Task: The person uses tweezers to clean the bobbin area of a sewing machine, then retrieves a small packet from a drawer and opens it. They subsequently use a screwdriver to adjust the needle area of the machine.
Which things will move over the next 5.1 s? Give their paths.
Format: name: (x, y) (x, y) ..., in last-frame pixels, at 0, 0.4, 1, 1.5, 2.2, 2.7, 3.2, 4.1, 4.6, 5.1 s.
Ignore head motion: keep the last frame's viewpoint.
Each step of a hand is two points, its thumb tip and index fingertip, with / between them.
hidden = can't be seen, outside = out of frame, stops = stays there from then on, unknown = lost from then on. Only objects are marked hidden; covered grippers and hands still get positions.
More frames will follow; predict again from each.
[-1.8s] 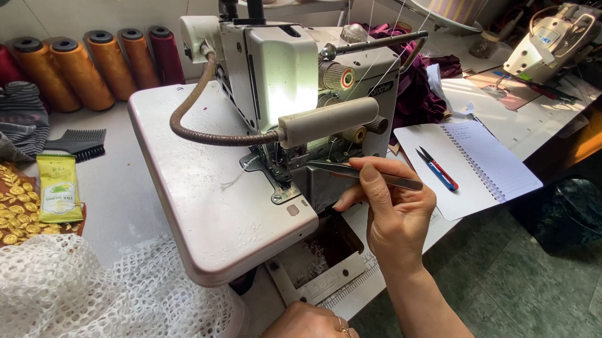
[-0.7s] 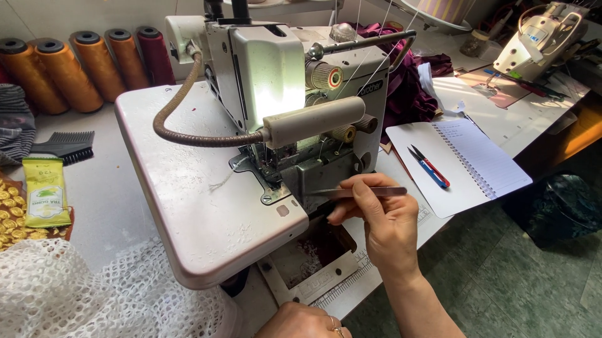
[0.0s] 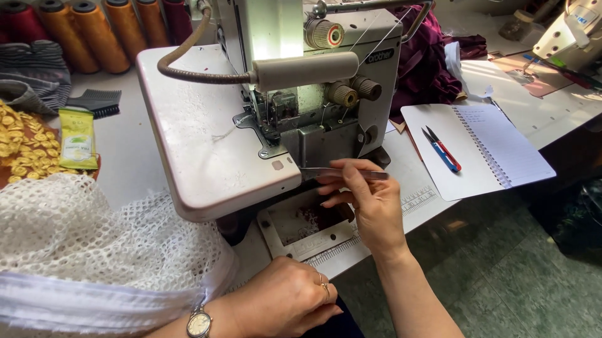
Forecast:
metal tweezers: (344, 173) (373, 214) (342, 217) (344, 198) (344, 212) (361, 214) (376, 226) (328, 217) (361, 216) (345, 192)
left hand: (341, 308)/(312, 305) (337, 309)/(320, 307) (302, 307)/(297, 309) (300, 305)/(295, 304) stops
right hand: (347, 169)/(331, 166) (372, 215)/(355, 207) (336, 222)/(336, 204) (334, 195)/(325, 187) (335, 211)/(331, 198) (351, 211)/(344, 203) (370, 222)/(361, 223) (323, 217)/(319, 207) (354, 209)/(345, 205) (343, 185)/(336, 186)

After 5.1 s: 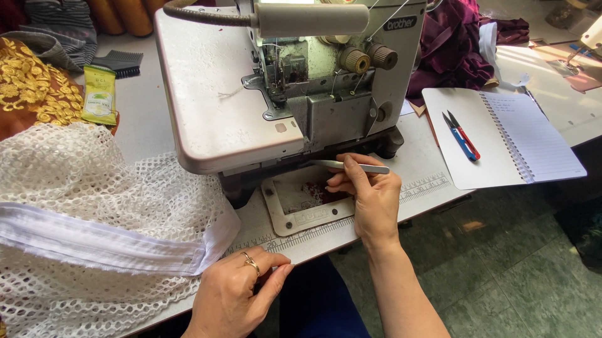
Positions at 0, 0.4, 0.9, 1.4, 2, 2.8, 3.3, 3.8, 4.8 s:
metal tweezers: (349, 166) (360, 159) (344, 158) (341, 159) (357, 164) (343, 172) (373, 198) (438, 180) (440, 170)
right hand: (347, 158)/(341, 159) (358, 150)/(352, 150) (342, 150)/(335, 149) (346, 151)/(338, 152) (351, 153)/(345, 155) (344, 167)/(333, 166) (357, 196)/(348, 195) (442, 178)/(434, 174) (437, 171)/(437, 155)

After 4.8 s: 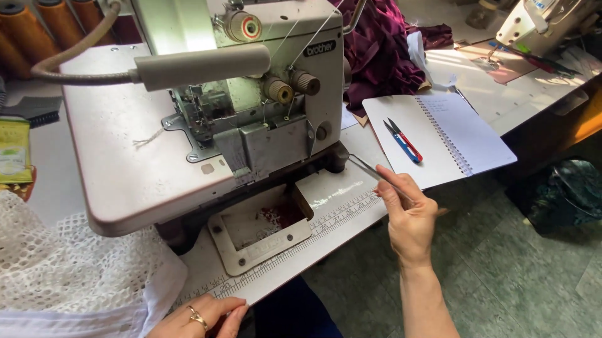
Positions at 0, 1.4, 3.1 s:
metal tweezers: (384, 181) (328, 217) (355, 152)
right hand: (381, 183)/(379, 167) (330, 221)/(324, 210) (349, 175)/(346, 168)

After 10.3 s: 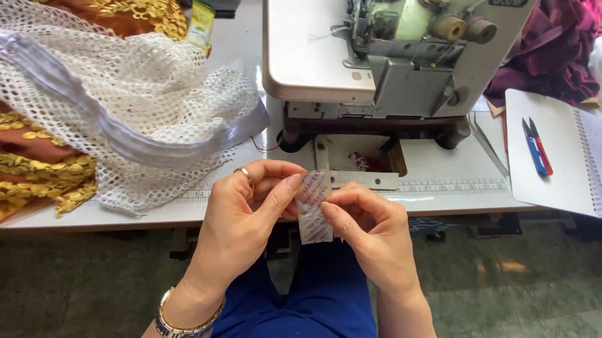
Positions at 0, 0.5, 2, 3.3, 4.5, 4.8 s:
small clear printed packet: (314, 207) (314, 205) (300, 204) (297, 199) (296, 202) (301, 205)
left hand: (299, 182)/(303, 180) (316, 192)/(307, 204) (299, 186)/(296, 205) (302, 196)/(307, 202) (295, 202)/(296, 200) (297, 207)/(299, 209)
right hand: (324, 209)/(324, 212) (324, 217)/(325, 210) (312, 217)/(313, 184) (307, 215)/(314, 178) (305, 200)/(308, 202) (324, 187)/(326, 192)

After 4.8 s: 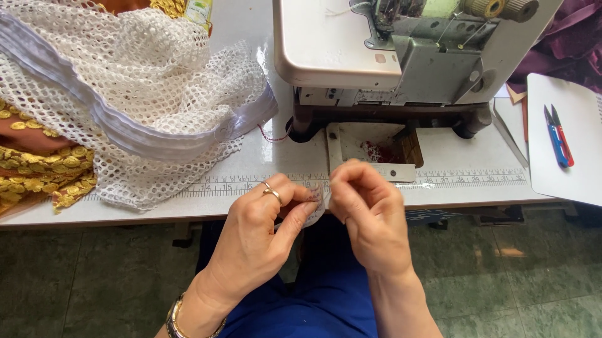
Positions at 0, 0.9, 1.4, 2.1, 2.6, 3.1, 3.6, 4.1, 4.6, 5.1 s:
small clear printed packet: (315, 202) (294, 212) (295, 212) (299, 201) (298, 189) (299, 189) (295, 191) (298, 191) (301, 195) (277, 192)
left hand: (311, 204)/(313, 205) (302, 196)/(298, 214) (302, 199)/(301, 216) (299, 207)/(296, 212) (298, 206)/(302, 204) (300, 208)/(304, 201) (297, 210)/(297, 201) (297, 209)/(306, 204) (297, 209)/(298, 215) (275, 187)/(286, 216)
right hand: (339, 182)/(341, 188) (311, 210)/(309, 196) (312, 211)/(309, 200) (306, 191)/(309, 196) (311, 181)/(312, 188) (312, 183)/(312, 191) (309, 188)/(309, 195) (310, 186)/(311, 195) (319, 180)/(319, 180) (288, 205)/(286, 189)

